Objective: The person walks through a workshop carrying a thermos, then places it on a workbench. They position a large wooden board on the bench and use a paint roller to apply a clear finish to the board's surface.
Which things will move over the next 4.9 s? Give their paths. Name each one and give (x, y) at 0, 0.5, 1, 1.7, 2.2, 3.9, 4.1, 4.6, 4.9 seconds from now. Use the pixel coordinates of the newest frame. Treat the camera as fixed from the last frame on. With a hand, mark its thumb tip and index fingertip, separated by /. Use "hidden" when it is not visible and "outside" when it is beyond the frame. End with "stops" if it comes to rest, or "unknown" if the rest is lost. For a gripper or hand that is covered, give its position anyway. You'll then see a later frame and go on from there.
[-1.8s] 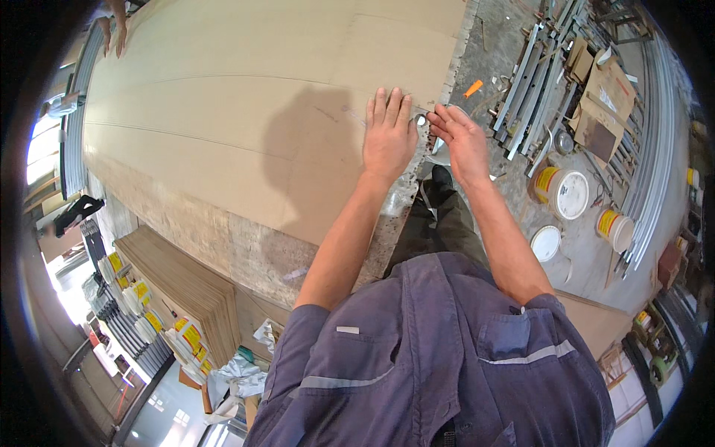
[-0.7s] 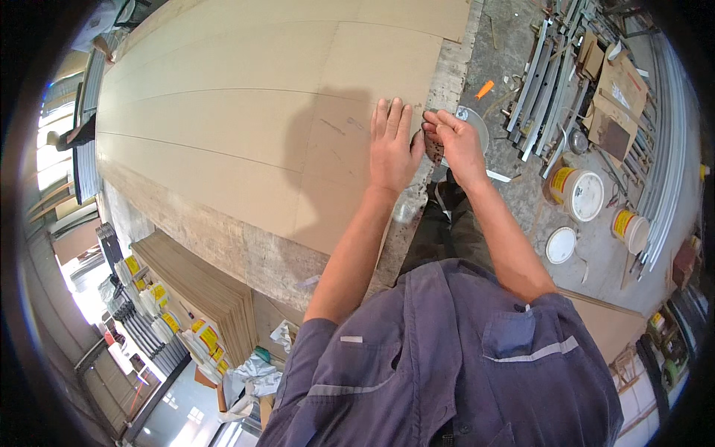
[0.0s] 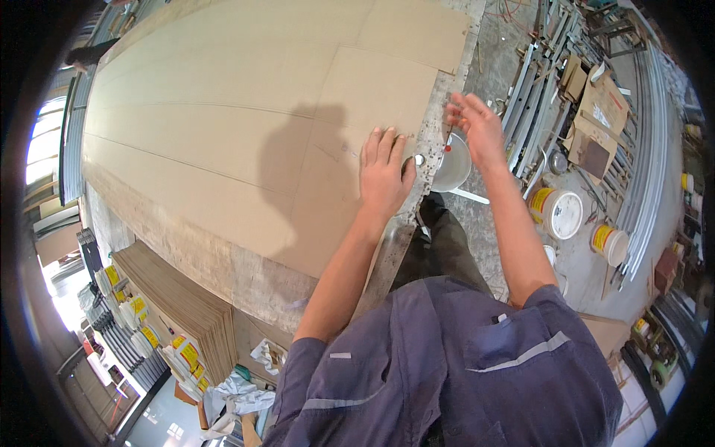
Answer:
short plain fiberboard panel: (411, 31) (411, 32) (403, 30) (400, 46) stops
left hand: (411, 160)/(403, 135) (425, 84)/(420, 60) (424, 83)/(417, 60) (415, 82)/(415, 64) (313, 246)/(304, 233) (343, 253)/(318, 242) (325, 271)/(300, 263) stops
right hand: (462, 108)/(454, 97) (467, 86)/(461, 76) (453, 83)/(445, 73) (451, 81)/(440, 70) (446, 102)/(440, 91) (418, 191)/(413, 185) (407, 229)/(403, 219) stops

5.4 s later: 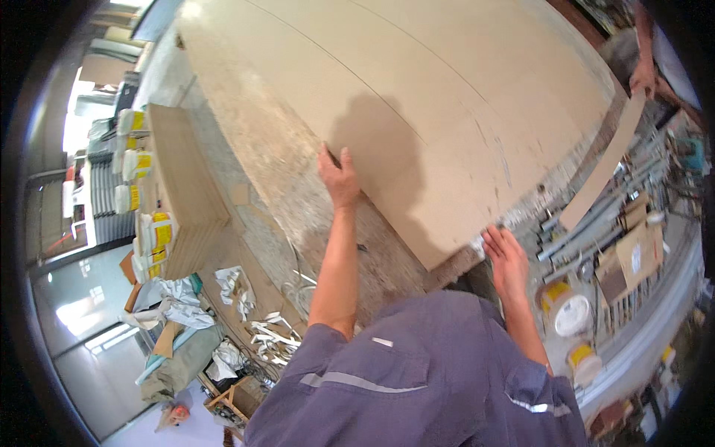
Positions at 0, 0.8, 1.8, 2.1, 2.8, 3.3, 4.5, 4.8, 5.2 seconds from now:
left hand: (346, 151)/(324, 144) (325, 115)/(313, 118) (296, 97)/(297, 99) (296, 95)/(299, 96) (336, 142)/(332, 139) (376, 228)/(366, 213) (412, 280)/(400, 267) (416, 286)/(405, 271) (418, 290)/(408, 274)
right hand: (503, 235)/(497, 228) (496, 247)/(490, 239) (515, 284)/(510, 278) (518, 303)/(514, 301) (508, 311)/(503, 310) (503, 314)/(500, 310) (515, 329)/(511, 324) (499, 334)/(497, 327) (489, 336)/(488, 329)

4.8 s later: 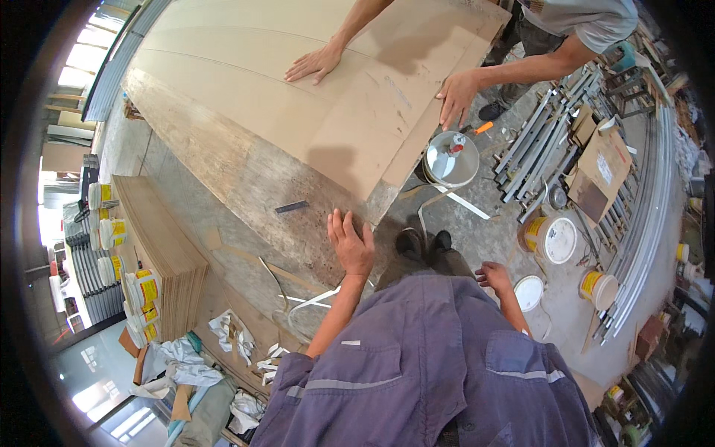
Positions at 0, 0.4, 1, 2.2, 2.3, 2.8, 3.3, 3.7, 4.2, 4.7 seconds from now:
paint roller with red handle: (451, 158) (451, 158) (451, 158) (451, 158) (451, 158) (447, 156) (443, 166) (437, 163) (444, 154) (445, 167)
left hand: (365, 227)/(348, 215) (367, 229)/(352, 215) (356, 228)/(343, 216) (343, 220)/(321, 212) (341, 219)/(320, 212) (334, 225)/(313, 217) (339, 220)/(322, 212) stops
right hand: (482, 268)/(479, 264) (472, 271)/(469, 267) (469, 264)/(467, 267) (462, 182)/(462, 187) (460, 164)/(462, 171) (454, 151)/(458, 154) (436, 191)/(439, 194) (427, 183)/(429, 188) (452, 175)/(456, 173) (460, 178)/(461, 176)

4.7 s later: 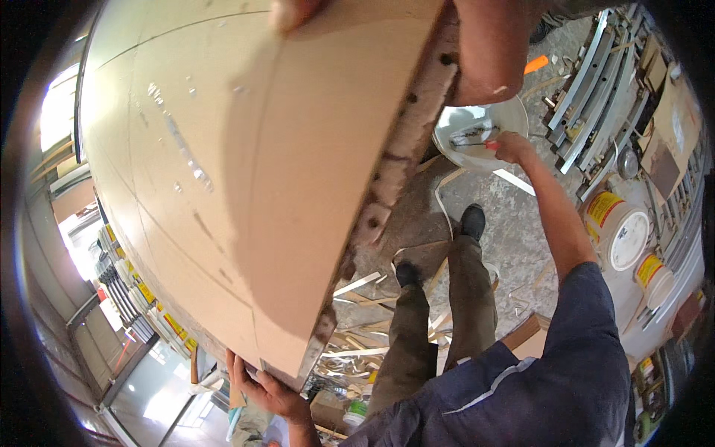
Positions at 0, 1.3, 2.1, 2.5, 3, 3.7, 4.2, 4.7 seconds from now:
paint roller with red handle: (469, 135) hidden hidden hidden (493, 154) (540, 149) hidden (158, 335)
left hand: (257, 375)/(235, 355) (265, 376)/(242, 361) (259, 376)/(238, 360) (263, 376)/(240, 360) (264, 375)/(241, 361) (270, 363)/(244, 353) (277, 360)/(248, 352) (281, 387)/(278, 380)
right hand: (496, 151)/(497, 145) (485, 144)/(489, 140) (480, 148)/(480, 138) (494, 152)/(494, 138) (488, 156)/(490, 158) (575, 242)/(560, 238) unknown

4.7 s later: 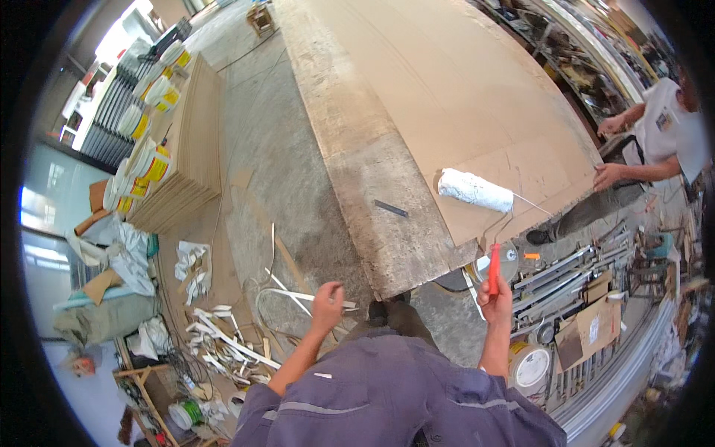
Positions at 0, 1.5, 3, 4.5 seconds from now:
paint roller with red handle: (478, 193) (426, 71) outside outside
left hand: (339, 293)/(337, 288) (239, 218)/(241, 223) (224, 98)/(226, 102) (227, 66)/(227, 71)
right hand: (502, 277)/(491, 271) (451, 93)/(455, 94) (359, 0)/(365, 1) outside

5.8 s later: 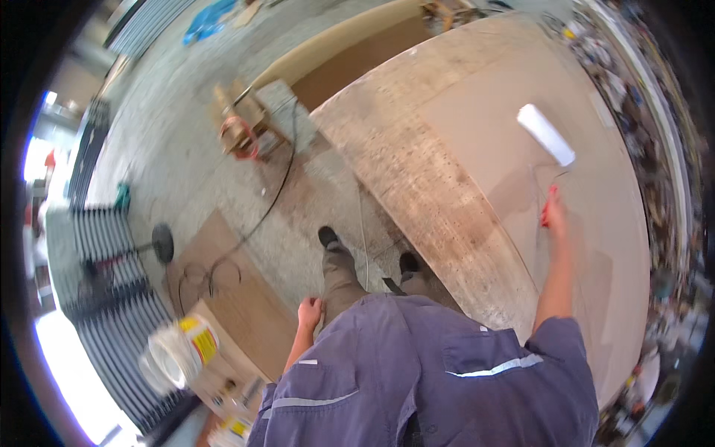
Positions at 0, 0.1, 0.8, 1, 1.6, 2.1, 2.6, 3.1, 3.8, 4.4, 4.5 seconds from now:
paint roller with red handle: (547, 137) (541, 152) (564, 131) (591, 113) (496, 122) (498, 116) (571, 67) (495, 110) (466, 120) (491, 128) (531, 149)
left hand: (321, 299)/(319, 299) (314, 286)/(311, 287) (368, 99)/(360, 84) (369, 105)/(359, 91) (370, 102)/(366, 88) (382, 90)/(379, 80) (378, 92)/(370, 82) (382, 88)/(376, 80) (406, 135)/(404, 137) (444, 116)/(427, 103) (495, 136)/(478, 119)
right hand: (556, 186)/(547, 203) (549, 207)/(538, 219) (562, 170)/(553, 181) (585, 136)/(578, 143) (473, 167)/(474, 174) (474, 158)/(471, 167) (563, 89)/(556, 96) (480, 158)/(481, 161) (400, 145)/(394, 145) (418, 355)/(421, 350) (396, 371)/(398, 367)

